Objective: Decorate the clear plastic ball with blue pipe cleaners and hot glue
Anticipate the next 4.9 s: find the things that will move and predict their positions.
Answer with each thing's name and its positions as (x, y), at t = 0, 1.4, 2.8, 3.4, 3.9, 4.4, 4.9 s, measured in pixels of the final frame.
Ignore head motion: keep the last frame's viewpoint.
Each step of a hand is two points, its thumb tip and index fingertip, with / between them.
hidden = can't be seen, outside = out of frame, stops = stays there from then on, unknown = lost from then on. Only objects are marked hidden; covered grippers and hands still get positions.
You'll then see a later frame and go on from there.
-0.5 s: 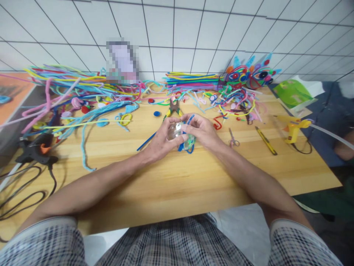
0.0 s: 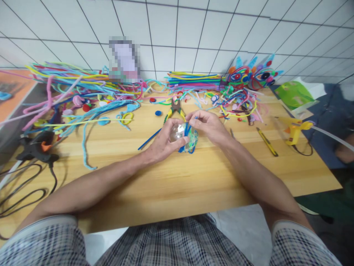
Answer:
left hand: (188, 139)/(183, 126) (185, 136)/(182, 126) (185, 143)/(184, 125) (190, 144)/(187, 124) (186, 139)/(183, 126) (187, 138)/(182, 127) (184, 133)/(179, 125)
right hand: (186, 122)/(190, 124) (187, 126)/(188, 127) (183, 134)/(187, 121) (184, 135)/(185, 123) (186, 131)/(185, 124) (184, 133)/(184, 124) (181, 142)/(182, 123)

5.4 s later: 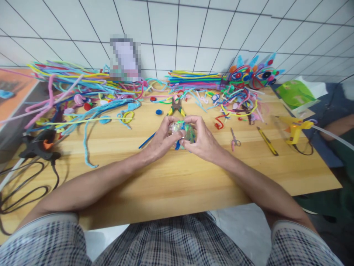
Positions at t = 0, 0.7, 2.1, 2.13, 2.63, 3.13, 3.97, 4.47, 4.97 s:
clear plastic ball decorated with blue and green pipe cleaners: (183, 133) (182, 134) (183, 135) (183, 135) (183, 136) (184, 134) (182, 137) (178, 139) (178, 137)
yellow hot glue gun: (295, 128) (295, 128) (295, 128) (295, 128) (295, 128) (295, 128) hidden hidden (223, 124)
left hand: (184, 132)/(178, 125) (182, 128)/(179, 124) (185, 135)/(180, 124) (185, 135)/(180, 124) (184, 137)/(182, 123) (184, 137)/(181, 123) (187, 143)/(183, 125) (180, 146)/(176, 128) (181, 145)/(175, 127)
right hand: (181, 141)/(183, 122) (182, 140)/(182, 129) stops

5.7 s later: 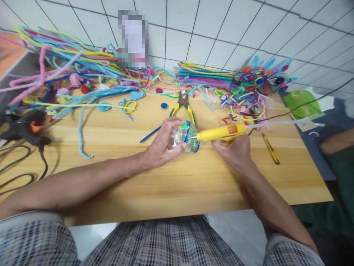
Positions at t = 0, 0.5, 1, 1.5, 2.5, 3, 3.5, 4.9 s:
yellow hot glue gun: (223, 133) (224, 136) (225, 137) stops
right hand: (214, 137)/(216, 133) (217, 140)/(217, 134) stops

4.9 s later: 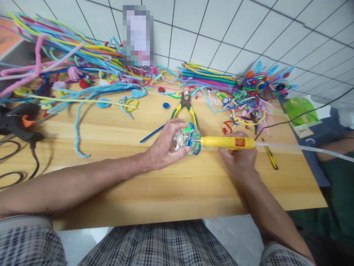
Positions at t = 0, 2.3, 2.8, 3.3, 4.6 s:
yellow hot glue gun: (228, 143) (296, 143) stops
small scissors: hidden (238, 146) (238, 137) (197, 146) (194, 145)
left hand: (189, 149)/(190, 127) (183, 143)/(182, 123) (186, 145)/(186, 125) stops
right hand: (222, 144)/(222, 140) (255, 146)/(254, 147) (238, 132)/(238, 136) (198, 144)/(200, 148) (196, 146)/(199, 150)

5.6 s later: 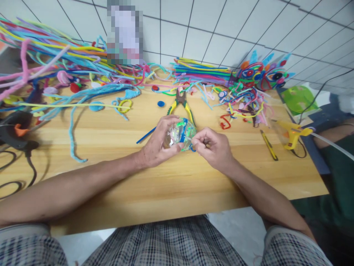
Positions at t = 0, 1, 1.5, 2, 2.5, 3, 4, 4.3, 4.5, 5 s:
small scissors: (191, 140) (192, 137) (192, 136) (191, 137) (191, 136) (190, 136) (207, 127) (211, 125) stops
left hand: (184, 147)/(182, 123) (183, 152)/(184, 120) (183, 150)/(184, 120) (185, 143)/(182, 121) (184, 142)/(184, 120) (185, 140)/(183, 120) (175, 118)/(172, 110) (174, 119)/(172, 113) stops
right hand: (193, 142)/(196, 146) (195, 138)/(197, 142) (195, 139)/(198, 141) (194, 140)/(196, 143) (193, 139)/(196, 141) (192, 140)/(195, 142) (169, 155)/(187, 116) (167, 144)/(186, 115) (169, 143)/(187, 116) (166, 147)/(189, 115)

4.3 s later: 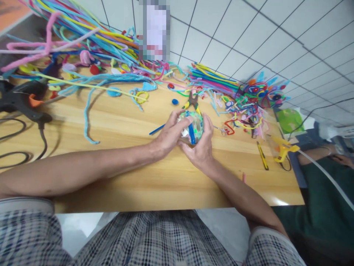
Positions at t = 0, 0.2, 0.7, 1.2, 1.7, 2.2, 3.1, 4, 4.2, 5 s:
left hand: (191, 117)/(187, 112) (192, 118)/(188, 113) (191, 117)/(187, 112) (191, 120)/(186, 115) (193, 123)/(186, 116) (188, 125)/(184, 118) (191, 126)/(184, 118) (191, 127)/(185, 119) (191, 128)/(186, 119) (194, 120)/(192, 124)
right hand: (177, 140)/(205, 115) (179, 139)/(206, 116) (176, 142)/(208, 116) (175, 143)/(206, 120) (177, 142)/(208, 119) (175, 144)/(203, 121) (191, 144)/(199, 121) (192, 145)/(198, 122) (192, 146)/(199, 123) (182, 150)/(201, 118)

